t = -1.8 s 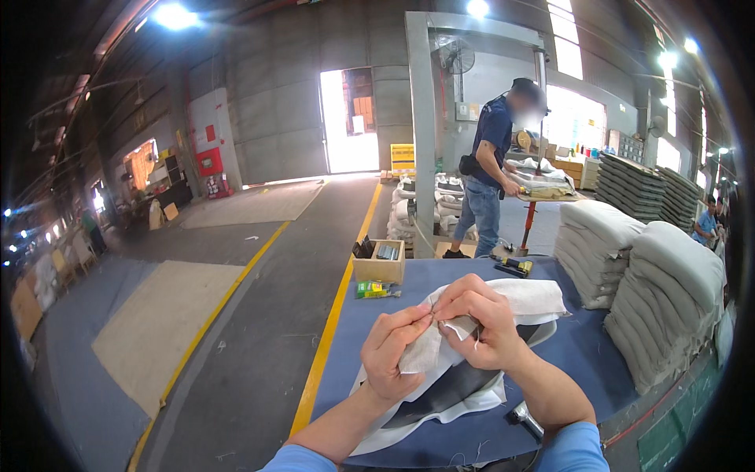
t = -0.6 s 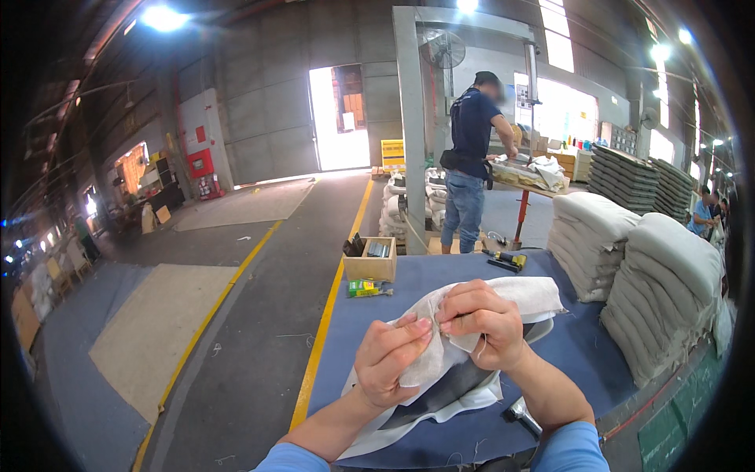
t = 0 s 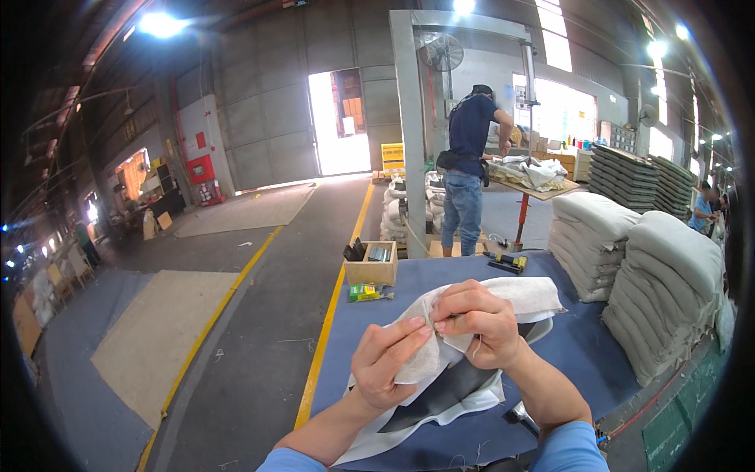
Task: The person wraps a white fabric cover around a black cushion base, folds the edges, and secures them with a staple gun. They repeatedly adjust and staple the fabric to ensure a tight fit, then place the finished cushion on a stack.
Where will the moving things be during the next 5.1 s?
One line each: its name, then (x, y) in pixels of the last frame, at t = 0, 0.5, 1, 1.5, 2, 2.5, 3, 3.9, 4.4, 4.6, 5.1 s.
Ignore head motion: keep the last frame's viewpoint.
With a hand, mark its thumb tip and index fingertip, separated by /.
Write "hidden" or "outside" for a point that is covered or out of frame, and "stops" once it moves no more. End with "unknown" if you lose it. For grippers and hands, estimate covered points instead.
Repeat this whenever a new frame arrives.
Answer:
fabric-covered cushion with black base: (451, 371) (449, 371) (450, 372) (446, 374) (433, 369) (437, 367) (437, 368) (471, 355) (474, 363) (459, 368) (459, 377)
silver pneumatic staple gun: (524, 417) (524, 417) (524, 417) (524, 417) (524, 417) (524, 417) (524, 417) (524, 417) (532, 411) (532, 414) (549, 397)
left hand: (424, 358)/(423, 329) (421, 363)/(423, 334) (418, 359)/(422, 334) (401, 356)/(416, 336) (412, 318)/(422, 294) (422, 328)/(438, 297) (417, 313)/(436, 308) (404, 326)/(397, 312) (431, 338)/(423, 313) (429, 341)/(421, 314) (454, 348)/(449, 320)
right hand: (458, 328)/(443, 329) (451, 330)/(438, 332) (447, 331)/(446, 330) (431, 335)/(440, 327) (424, 327)/(433, 318) (431, 333)/(443, 318) (432, 334)/(437, 326) (525, 338)/(527, 329) (526, 421)/(536, 401) (531, 420)/(545, 399) (511, 428)/(540, 355)

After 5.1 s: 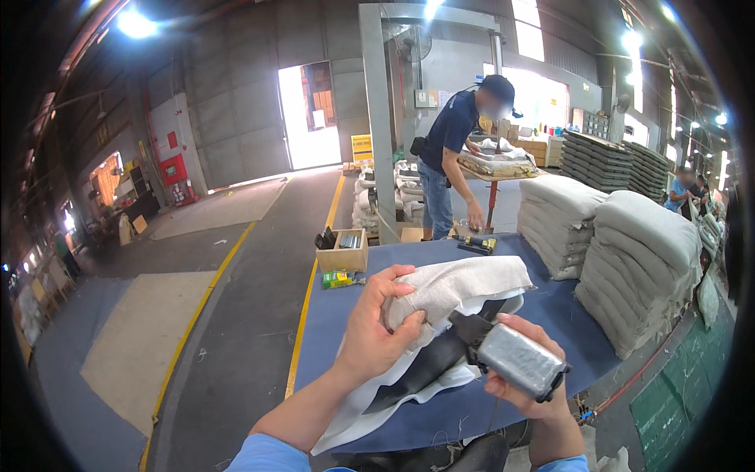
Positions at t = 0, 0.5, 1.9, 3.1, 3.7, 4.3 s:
fabric-covered cushion with black base: (425, 345) (422, 346) (380, 338) (382, 341) (371, 345) (374, 342)
silver pneumatic staple gun: (513, 358) (480, 357) (510, 384) hidden (515, 388) (515, 388)
left hand: (418, 318)/(409, 290) (422, 329)/(416, 295) (295, 339)/(281, 300) (305, 342)/(302, 308) (314, 334)/(348, 296) (344, 356)/(356, 305)
right hand: (480, 391)/(500, 318) (451, 384)/(467, 316) (494, 388)/(491, 363) (406, 285)/(392, 272) (394, 326)/(387, 320) (390, 320)/(391, 342)

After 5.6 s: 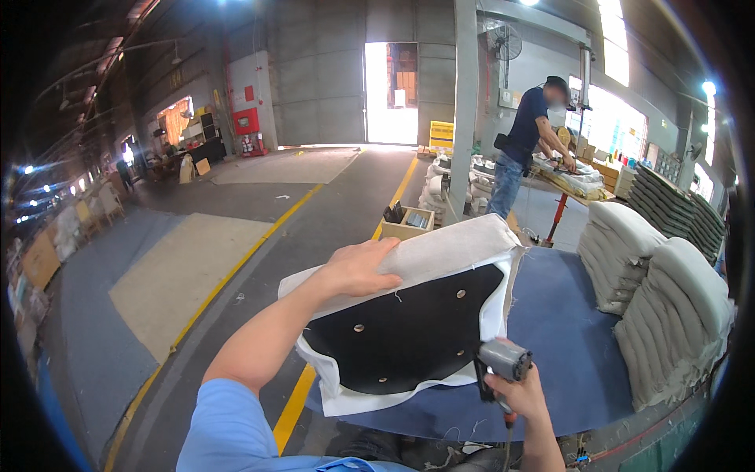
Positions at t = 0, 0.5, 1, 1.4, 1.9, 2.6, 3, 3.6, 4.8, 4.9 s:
fabric-covered cushion with black base: (401, 319) (405, 322) (406, 321) (364, 313) (447, 368) (473, 395) (406, 357) (402, 361) stops
silver pneumatic staple gun: (501, 366) (452, 319) (481, 339) (539, 402) (523, 400) stops
left hand: (397, 282)/(395, 243) (413, 290)/(413, 249) (400, 291)/(399, 247) (318, 309)/(299, 275) (469, 346)/(475, 320) (410, 352)/(404, 364) (337, 340)/(331, 348) (329, 332)/(334, 337) (327, 349)/(333, 359) (328, 349)/(333, 359)
right hand: (486, 381)/(495, 346) (431, 335)/(454, 294) (462, 352)/(480, 311) (530, 403)/(533, 377) (540, 341)/(516, 329) (551, 407)/(555, 391) (486, 341)/(500, 332) (353, 428)/(335, 402) (374, 319)/(385, 299) (343, 319)/(352, 308)

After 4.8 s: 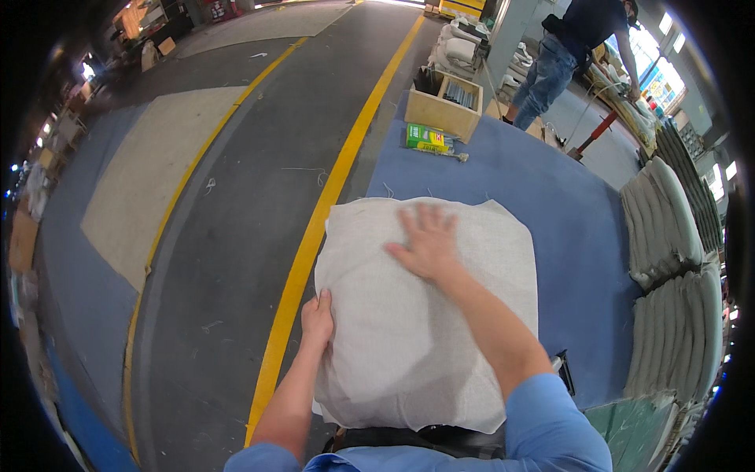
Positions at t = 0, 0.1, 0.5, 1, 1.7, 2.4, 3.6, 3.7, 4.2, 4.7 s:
left hand: (323, 289)/(330, 296) (323, 288)/(330, 295) (324, 286)/(334, 291) (321, 282)/(337, 287) (330, 306)/(338, 298) (320, 281)/(321, 295) (330, 282)/(345, 292) (330, 284)/(346, 295) (329, 283)/(343, 291) (325, 278)/(340, 288)
right hand: (391, 248)/(407, 213) (343, 248)/(355, 224) (461, 273)/(469, 238) (349, 398)/(339, 355) (333, 338)/(337, 299) (409, 340)/(414, 294) (463, 296)/(483, 253) (443, 304)/(467, 260) (333, 276)/(343, 240) (426, 371)/(445, 322)

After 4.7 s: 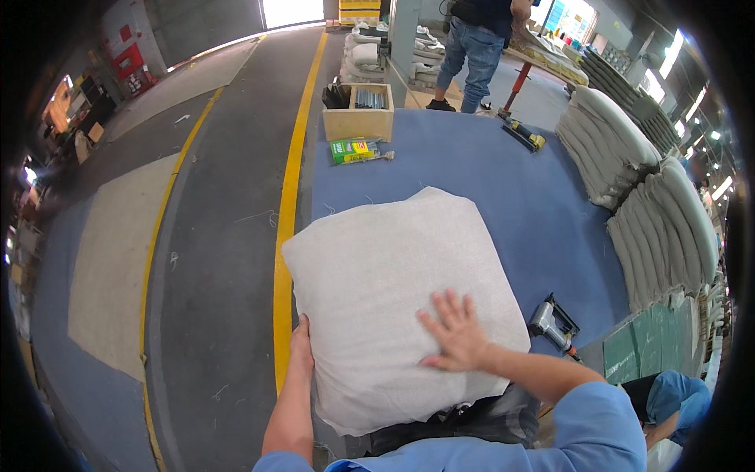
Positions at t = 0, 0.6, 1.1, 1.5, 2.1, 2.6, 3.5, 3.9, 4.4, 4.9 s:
fabric-covered cushion with black base: (403, 307) (405, 306) (405, 312) (396, 317) (413, 205) (426, 303) (430, 303) (436, 309) (427, 314) (425, 315)
silver pneumatic staple gun: (553, 324) (553, 324) (553, 324) (553, 324) (553, 324) (553, 324) (553, 324) (553, 324) (556, 327) (545, 412)
left hand: (302, 309)/(319, 314) (302, 307)/(318, 311) (304, 311)/(322, 314) (303, 324)/(315, 329) (420, 405)/(396, 387) (470, 382)/(463, 379) (444, 391)/(429, 386) (448, 384)/(435, 384) stops
right hand: (423, 361)/(424, 311) (356, 351)/(350, 324) (489, 281)/(496, 294) (481, 302)/(482, 316) (479, 246)/(438, 237) (464, 429)/(461, 418) (451, 381)/(460, 375) (575, 314)/(575, 310) (544, 333)/(556, 318) (533, 416)/(532, 407)

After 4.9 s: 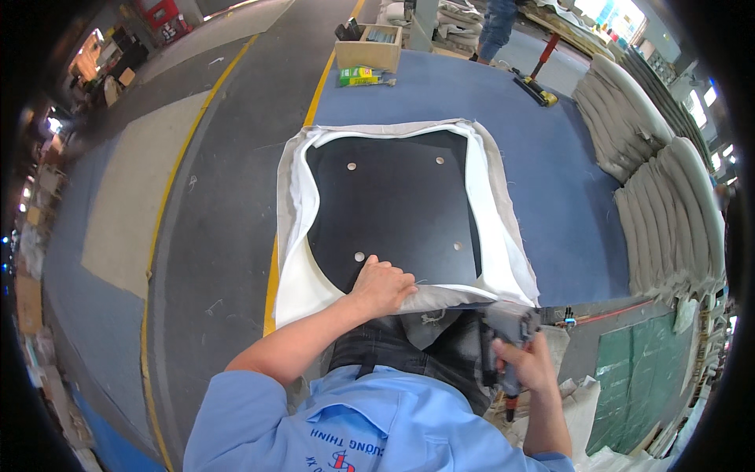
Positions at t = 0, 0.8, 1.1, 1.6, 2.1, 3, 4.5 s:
fabric-covered cushion with black base: (399, 218) (393, 215) (392, 215) (390, 218) (388, 216) (406, 166) (594, 307)
silver pneumatic staple gun: (507, 342) (435, 312) (491, 303) (541, 260) (544, 270) stops
left hand: (415, 290)/(401, 291) (418, 290)/(406, 293) (417, 288)/(405, 290) (300, 214)/(298, 213) (300, 198)/(296, 202) (385, 25)/(375, 33) (468, 322)/(522, 316)
right hand: (494, 346)/(495, 336) (419, 329)/(433, 296) (475, 316)/(492, 273) (537, 266)/(550, 234) (488, 218)/(499, 215) (439, 230)/(422, 231) (633, 240)/(595, 218)

